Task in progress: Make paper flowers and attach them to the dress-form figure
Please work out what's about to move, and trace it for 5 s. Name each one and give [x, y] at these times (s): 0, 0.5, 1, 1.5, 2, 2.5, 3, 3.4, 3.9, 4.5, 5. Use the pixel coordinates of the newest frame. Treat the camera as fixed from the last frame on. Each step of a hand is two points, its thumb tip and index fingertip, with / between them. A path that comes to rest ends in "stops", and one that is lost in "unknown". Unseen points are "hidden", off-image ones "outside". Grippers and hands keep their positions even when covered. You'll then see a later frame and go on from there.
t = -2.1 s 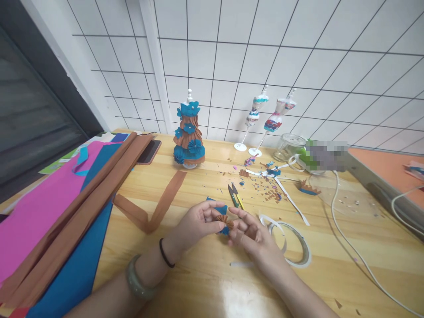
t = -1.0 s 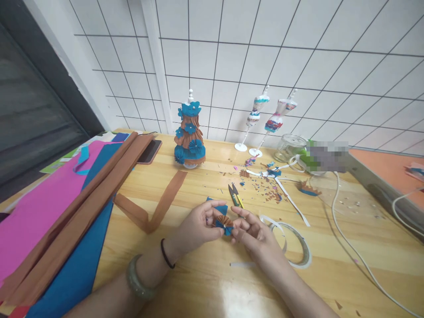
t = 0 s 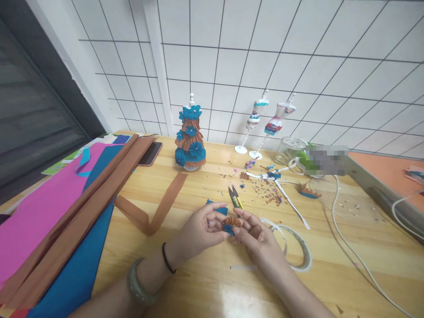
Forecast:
small brown and blue paper flower: [230, 223] [231, 223] [237, 222] [232, 230] [232, 226] [227, 204] [200, 168] [200, 166] stops
left hand: [230, 237]/[227, 207] [229, 232]/[226, 204] [198, 191]/[190, 182] [190, 177]/[186, 175] [197, 168]/[197, 166] [199, 169]/[200, 167] [198, 169]/[198, 166] [196, 168]/[198, 166] [196, 168]/[198, 166] [199, 170]/[198, 167] [201, 167]/[200, 165]
right hand: [235, 227]/[234, 211] [235, 226]/[238, 209] [240, 225]/[238, 207] [236, 233]/[235, 213] [235, 229]/[233, 215] [227, 209]/[227, 202] [202, 169]/[207, 164] [201, 166]/[205, 162] [199, 165]/[203, 160] stops

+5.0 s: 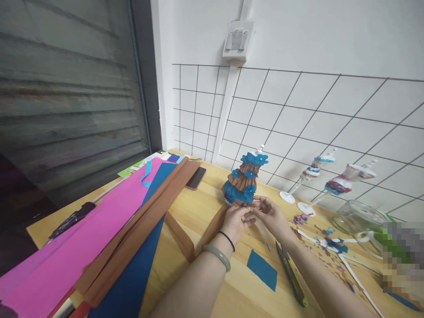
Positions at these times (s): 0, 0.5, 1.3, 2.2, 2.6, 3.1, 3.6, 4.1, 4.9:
small brown and blue paper flower: [249, 205] [251, 205] [251, 204] [248, 208] [250, 206] [251, 206] [253, 206] [266, 218] [263, 214]
left hand: [252, 209]/[250, 206] [251, 207]/[249, 207] [252, 208]/[251, 207] [241, 205]/[248, 205] [244, 206]/[247, 205] [248, 209]/[249, 205] [249, 208]/[249, 206] [247, 207]/[248, 206] [256, 212]/[250, 204]
right hand: [251, 207]/[252, 199] [253, 208]/[254, 199] [254, 206]/[254, 200] [254, 207]/[254, 201] [254, 207]/[255, 200] [256, 204]/[254, 199] [256, 204]/[254, 200] [266, 209]/[264, 201] [253, 213]/[257, 192]

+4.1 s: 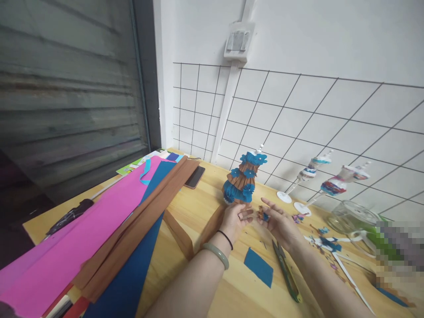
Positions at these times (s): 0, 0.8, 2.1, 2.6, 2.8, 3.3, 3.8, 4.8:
small brown and blue paper flower: [264, 216] [260, 212] [253, 207] stops
left hand: [245, 206]/[246, 205] [254, 211]/[248, 203] [242, 201]/[244, 203] [241, 201]/[244, 203] [240, 200]/[245, 203] [247, 208]/[246, 206] [246, 209]/[247, 206] [252, 205]/[249, 204]
right hand: [263, 208]/[261, 201] [250, 211]/[255, 191] [256, 208]/[258, 192] [253, 204]/[257, 189] [253, 203]/[257, 189] [254, 202]/[258, 188] [252, 204]/[258, 188] [252, 205]/[256, 191]

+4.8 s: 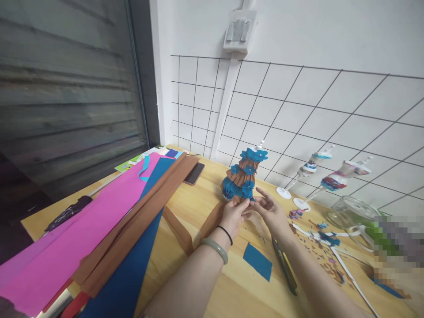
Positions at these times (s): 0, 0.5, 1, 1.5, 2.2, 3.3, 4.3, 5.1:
right hand: [252, 201]/[256, 187] [252, 199]/[255, 186] [253, 201]/[255, 188] [251, 199]/[254, 187] [250, 200]/[253, 188] [250, 200]/[253, 188] [252, 201]/[254, 197] [254, 205]/[249, 202]

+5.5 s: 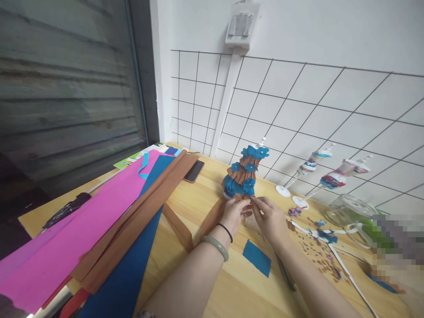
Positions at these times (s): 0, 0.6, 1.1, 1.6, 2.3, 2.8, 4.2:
left hand: [252, 202]/[248, 200] [250, 200]/[247, 200] [247, 202]/[247, 199] [236, 199]/[237, 198] [232, 197]/[233, 198] [227, 196]/[231, 196] [228, 191]/[235, 192]
right hand: [254, 204]/[248, 200] [259, 203]/[254, 195] [257, 206]/[253, 199] [259, 203]/[257, 197] [271, 182]/[270, 178] [267, 138]/[264, 140] [270, 145]/[273, 150]

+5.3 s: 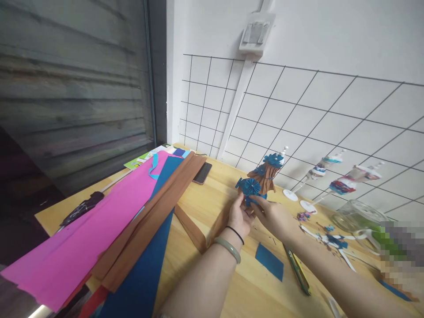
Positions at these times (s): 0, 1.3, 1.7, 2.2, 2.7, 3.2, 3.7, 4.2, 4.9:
left hand: [243, 194]/[248, 196] [235, 191]/[246, 194] [229, 193]/[245, 195] [229, 193]/[244, 195] [229, 192]/[243, 193] [227, 193]/[241, 194] [239, 194]/[245, 195] stops

